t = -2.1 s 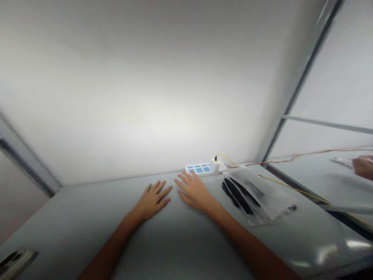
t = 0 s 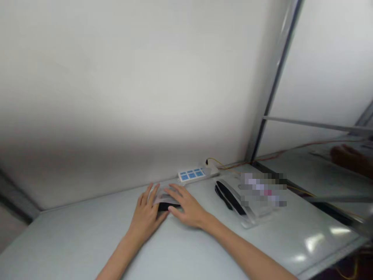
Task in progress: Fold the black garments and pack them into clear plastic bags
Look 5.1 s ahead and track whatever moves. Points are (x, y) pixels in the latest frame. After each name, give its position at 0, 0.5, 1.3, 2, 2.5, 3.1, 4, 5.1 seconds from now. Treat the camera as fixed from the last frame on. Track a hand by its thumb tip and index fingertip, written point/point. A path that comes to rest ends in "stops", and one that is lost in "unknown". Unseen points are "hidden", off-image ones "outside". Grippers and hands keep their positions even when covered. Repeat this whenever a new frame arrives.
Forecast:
black fabric garment: (167, 206) (172, 210) (175, 218) (202, 245) (179, 213) (182, 222) (165, 220) (155, 269)
clear plastic bag: (163, 197) (164, 198) (163, 199) (144, 197) (137, 199) stops
left hand: (166, 208)/(164, 194) (162, 211)/(166, 204) (164, 219)/(171, 210) (190, 255)/(197, 235) (182, 223)/(177, 210) (174, 219)/(182, 205) (163, 222)/(156, 214) outside/(161, 276)
right hand: (169, 209)/(165, 190) (179, 193)/(175, 185) (178, 196)/(173, 189) (157, 203)/(154, 192) (185, 186)/(176, 184) (184, 198)/(178, 195) (178, 211)/(171, 200) (168, 235)/(162, 227)

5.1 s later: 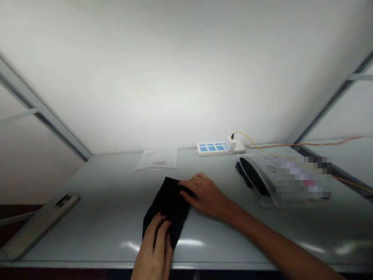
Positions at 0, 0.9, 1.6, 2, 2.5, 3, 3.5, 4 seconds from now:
black fabric garment: (167, 210) (179, 189) (176, 209) (175, 209) (173, 206) (174, 209) (175, 208) (178, 207)
left hand: (168, 236)/(172, 216) (150, 178)/(157, 174) (171, 208)/(169, 187) (170, 212)/(170, 190) (162, 224)/(165, 201) (163, 230)/(166, 205) (170, 252)/(174, 213) (168, 239)/(171, 206)
right hand: (181, 190)/(176, 184) (200, 182)/(199, 179) (186, 212)/(184, 189) (187, 213)/(186, 190) (181, 235)/(180, 201) (184, 241)/(182, 205) (188, 240)/(185, 205) (197, 236)/(191, 204)

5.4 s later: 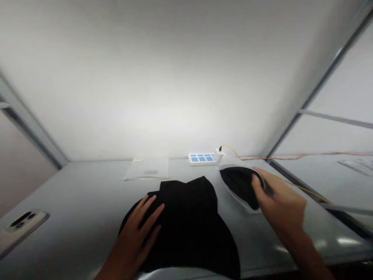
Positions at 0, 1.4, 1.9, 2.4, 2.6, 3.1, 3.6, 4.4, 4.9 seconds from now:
black fabric garment: (184, 227) (218, 238) stops
black fabric garment: (241, 185) (173, 225) (181, 222) (185, 227) (177, 218) (177, 213) (177, 213) (176, 212) (175, 209)
clear plastic bag: (245, 187) (177, 184) (148, 169) (144, 171) (145, 170) (149, 169) stops
left hand: (155, 227)/(163, 206) (150, 224)/(168, 214) (159, 231)/(172, 216) (162, 249)/(175, 223) (160, 234)/(168, 205) (162, 228)/(175, 204) unknown
right hand: (255, 177)/(253, 167) (179, 170)/(179, 175) (156, 153)/(155, 151) (147, 178)/(145, 170) (151, 170)/(149, 163) (184, 186)/(175, 181) (190, 196)/(186, 174) (240, 210)/(247, 220) (196, 207)/(195, 195)

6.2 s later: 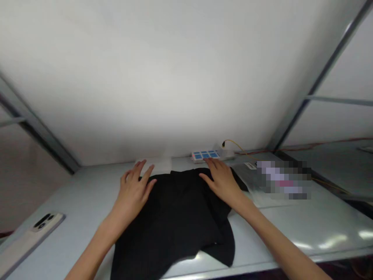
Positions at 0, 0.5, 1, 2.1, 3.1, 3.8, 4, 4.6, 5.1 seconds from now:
black fabric garment: (172, 218) (182, 221) (172, 240) stops
black fabric garment: (241, 179) (241, 179) (245, 169) (191, 207) (199, 213) (185, 187) (186, 194) (188, 197) (182, 197)
clear plastic bag: (265, 184) (265, 184) (246, 172) (185, 183) (152, 169) (156, 166) stops
left hand: (153, 177)/(154, 165) (174, 217)/(179, 195) (176, 191)/(179, 176) unknown
right hand: (201, 173)/(203, 160) (226, 193)/(227, 176) (261, 164)/(258, 164) (189, 181)/(189, 172) (152, 164)/(149, 162) (201, 165)/(188, 177) unknown

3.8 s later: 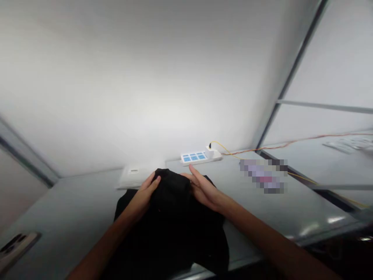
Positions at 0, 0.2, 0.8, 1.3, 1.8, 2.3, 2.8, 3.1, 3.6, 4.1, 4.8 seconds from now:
black fabric garment: (172, 192) (173, 200) (175, 202) (169, 202) (168, 196) (171, 197) (161, 180) (169, 229) (168, 231) (168, 230) (166, 227)
left hand: (161, 177)/(165, 173) (159, 174)/(166, 177) (154, 189)/(159, 176) (133, 186)/(136, 189) (146, 186)/(147, 174) (147, 207)/(153, 197) (125, 163)/(133, 154) outside/(134, 264) (138, 198)/(136, 200) (158, 201)/(158, 183) (170, 192)/(172, 187)

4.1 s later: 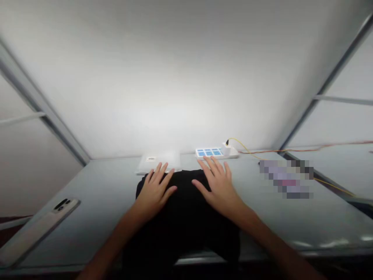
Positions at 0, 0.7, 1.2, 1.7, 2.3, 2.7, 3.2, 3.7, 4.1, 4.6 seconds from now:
black fabric garment: (184, 214) (182, 212) (185, 200) stops
left hand: (173, 189)/(173, 172) (185, 182)/(187, 178) (187, 189)/(194, 188) (190, 194)/(187, 191) (189, 187)/(184, 199) (189, 191)/(186, 199) (188, 194)/(186, 198) (188, 192)/(187, 199) stops
right hand: (195, 182)/(197, 164) (185, 180)/(182, 168) (181, 186)/(174, 177) (183, 189)/(177, 169) (183, 188)/(179, 183) (182, 189)/(180, 185) (182, 193)/(179, 184) (183, 191)/(179, 185) (182, 188)/(181, 188) (182, 190)/(181, 187)

